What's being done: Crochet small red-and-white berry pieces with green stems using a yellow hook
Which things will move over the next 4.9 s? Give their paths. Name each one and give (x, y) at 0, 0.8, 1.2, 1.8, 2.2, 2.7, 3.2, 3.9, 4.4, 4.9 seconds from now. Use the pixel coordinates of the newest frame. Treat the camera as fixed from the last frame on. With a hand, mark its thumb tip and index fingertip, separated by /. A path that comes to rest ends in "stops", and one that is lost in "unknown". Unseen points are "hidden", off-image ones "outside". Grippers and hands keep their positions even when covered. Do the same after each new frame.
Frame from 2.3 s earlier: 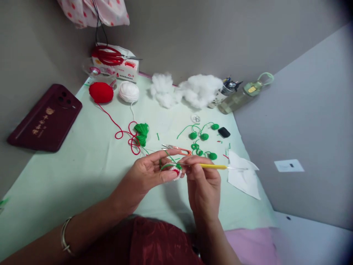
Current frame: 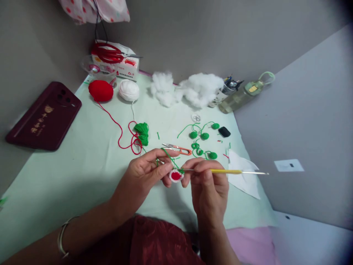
yellow crochet hook: (224, 172) (227, 189) (220, 210) (227, 192) (218, 164) (227, 187) (187, 214) (229, 178) (187, 208) (212, 173)
red-and-white crochet berry piece: (176, 175) (176, 170) (177, 166) (176, 168) (178, 171) stops
green yarn skein: (142, 133) (142, 133) (142, 133) (142, 133) (142, 133) (142, 133) (142, 133) (142, 133) (142, 133) (151, 136)
left hand: (175, 161)/(177, 156) (174, 163)/(174, 165) (175, 166)/(170, 161) (174, 167)/(175, 148) (177, 166)/(179, 149) (174, 164)/(178, 151) (178, 170)/(179, 149) (173, 165)/(177, 148) (180, 167)/(181, 148) (183, 170)/(183, 149)
right hand: (205, 169)/(196, 172) (198, 177)/(189, 175) (189, 182)/(180, 175) (199, 176)/(188, 174) (201, 162)/(193, 166) (198, 176)/(189, 176) (180, 180)/(172, 172) (205, 173)/(196, 173) (178, 175)/(172, 168) (189, 167)/(185, 166)

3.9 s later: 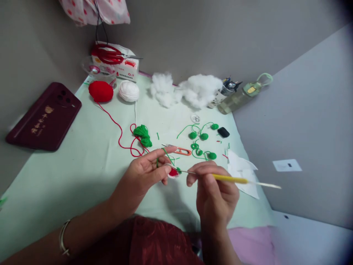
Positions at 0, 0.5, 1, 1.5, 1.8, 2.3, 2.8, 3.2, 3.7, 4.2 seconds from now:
yellow crochet hook: (227, 178) (187, 208) (211, 174) (212, 169) (210, 170) (214, 173) (217, 176) (221, 174) (224, 208) (219, 191)
red-and-white crochet berry piece: (174, 172) (174, 170) (176, 171) (175, 172) (174, 173) (176, 179) (178, 180) (173, 177) (175, 174) (177, 175)
green yarn skein: (142, 135) (142, 135) (151, 137) (145, 138) (145, 138) (155, 140) stops
left hand: (173, 165)/(177, 148) (180, 167)/(181, 149) (182, 170)/(183, 150) (171, 163)/(177, 156) (170, 161)/(174, 156) (169, 168)/(179, 158) (180, 180)/(184, 156) (176, 169)/(180, 156) (177, 167)/(179, 162) (180, 175)/(180, 158)
right hand: (204, 173)/(195, 173) (177, 175)/(173, 168) (188, 167)/(184, 167) (192, 165)/(188, 165) (193, 166)/(188, 167) (193, 172)/(186, 173) (193, 173)/(188, 173) (199, 173)/(190, 174) (191, 187)/(184, 180) (193, 178)/(185, 177)

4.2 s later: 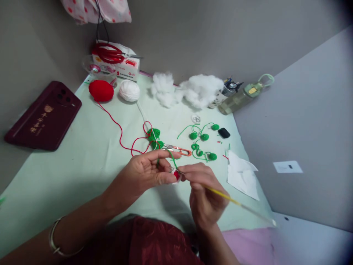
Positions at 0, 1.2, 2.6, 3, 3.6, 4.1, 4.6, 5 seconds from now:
yellow crochet hook: (218, 193) (193, 223) (210, 168) (217, 167) (216, 212) (219, 207) (187, 214) (223, 174)
red-and-white crochet berry piece: (176, 176) (178, 178) (173, 174) (170, 175) (173, 173) (173, 172) (178, 171) (170, 172)
left hand: (179, 176)/(180, 158) (180, 177)/(184, 157) (176, 170)/(181, 153) (170, 167)/(176, 156) (176, 169)/(178, 155) (179, 170)/(179, 154) (179, 166)/(182, 152) (172, 166)/(175, 151)
right hand: (192, 179)/(184, 178) (179, 185)/(169, 178) (191, 166)/(184, 166) (198, 168)/(190, 172) (189, 185)/(177, 182) (189, 184)/(177, 180) (178, 179)/(168, 175) (201, 170)/(194, 170)

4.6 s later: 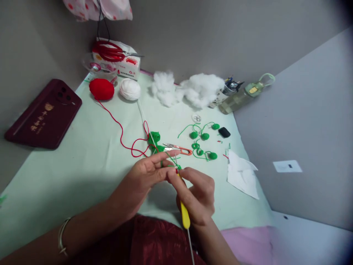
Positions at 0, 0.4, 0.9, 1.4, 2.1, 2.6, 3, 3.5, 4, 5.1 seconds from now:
yellow crochet hook: (185, 212) (221, 173) (186, 207) (203, 176) (207, 192) (170, 181) (168, 178) (168, 179) (163, 169) (163, 168)
red-and-white crochet berry piece: (176, 170) (169, 171) (169, 169) (171, 172) (174, 172) (167, 158) (165, 158) (166, 157) (158, 151) (158, 150)
orange thread snips: (180, 149) (180, 149) (180, 149) (180, 149) (180, 149) (180, 149) (180, 149) (180, 149) (175, 145) (171, 157)
green yarn skein: (156, 141) (156, 141) (156, 141) (156, 141) (146, 156) (158, 172) (159, 166) (157, 168) (153, 166) (151, 163)
left hand: (177, 165)/(181, 151) (171, 165)/(174, 150) (178, 167)/(177, 148) (176, 168)/(178, 151) (176, 164)/(173, 147) (171, 149)/(168, 144) (171, 151)/(168, 146) (170, 150)/(167, 144) (160, 144)/(158, 140) (160, 146)/(157, 143)
right hand: (177, 177)/(167, 173) (200, 169)/(193, 169) (177, 174)/(170, 168) (183, 166)/(177, 166) (183, 175)/(180, 168) (180, 167)/(171, 157) (171, 156)/(166, 155) (177, 156)/(172, 161) (179, 148)/(175, 142) (166, 155)/(160, 158)

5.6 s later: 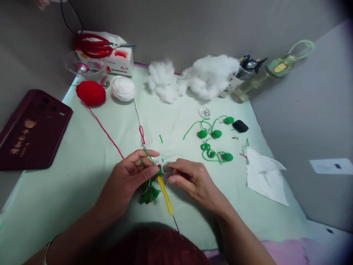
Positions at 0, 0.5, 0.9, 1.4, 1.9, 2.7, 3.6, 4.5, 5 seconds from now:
yellow crochet hook: (165, 195) (166, 200) (169, 211) outside hidden hidden outside hidden outside
red-and-white crochet berry piece: (159, 169) (160, 171) (160, 178) outside hidden hidden hidden hidden outside
orange thread snips: (176, 172) (177, 174) (187, 153) stops
green yarn skein: (148, 191) (148, 193) (147, 200) outside outside (133, 229) (143, 169) (112, 212) (112, 212)
left hand: (160, 164)/(157, 157) (160, 167)/(158, 160) (163, 172)/(158, 165) outside/(195, 219) unknown
right hand: (166, 178)/(164, 178) (167, 176)/(164, 184) (179, 170)/(185, 147) outside unknown

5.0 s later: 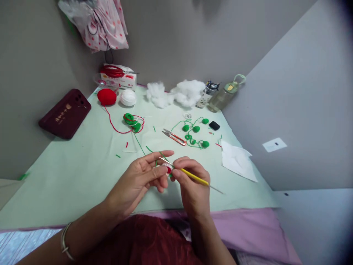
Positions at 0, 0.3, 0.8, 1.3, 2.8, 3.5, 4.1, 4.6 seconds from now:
yellow crochet hook: (194, 177) (192, 170) (195, 166) (206, 166) (194, 169) (199, 193) (191, 189) (200, 164)
left hand: (173, 166)/(174, 154) (171, 164)/(172, 153) (166, 161)/(169, 152) (163, 160)/(167, 151) (168, 164)/(170, 153) (167, 166)/(166, 151) (167, 165)/(167, 151) (166, 164)/(169, 154)
right hand: (172, 169)/(175, 167) (173, 165)/(174, 163) (176, 163)/(174, 161) (188, 164)/(177, 169) (178, 163)/(171, 164) (173, 177)/(163, 174) (170, 170)/(162, 166) (179, 161)/(172, 162)

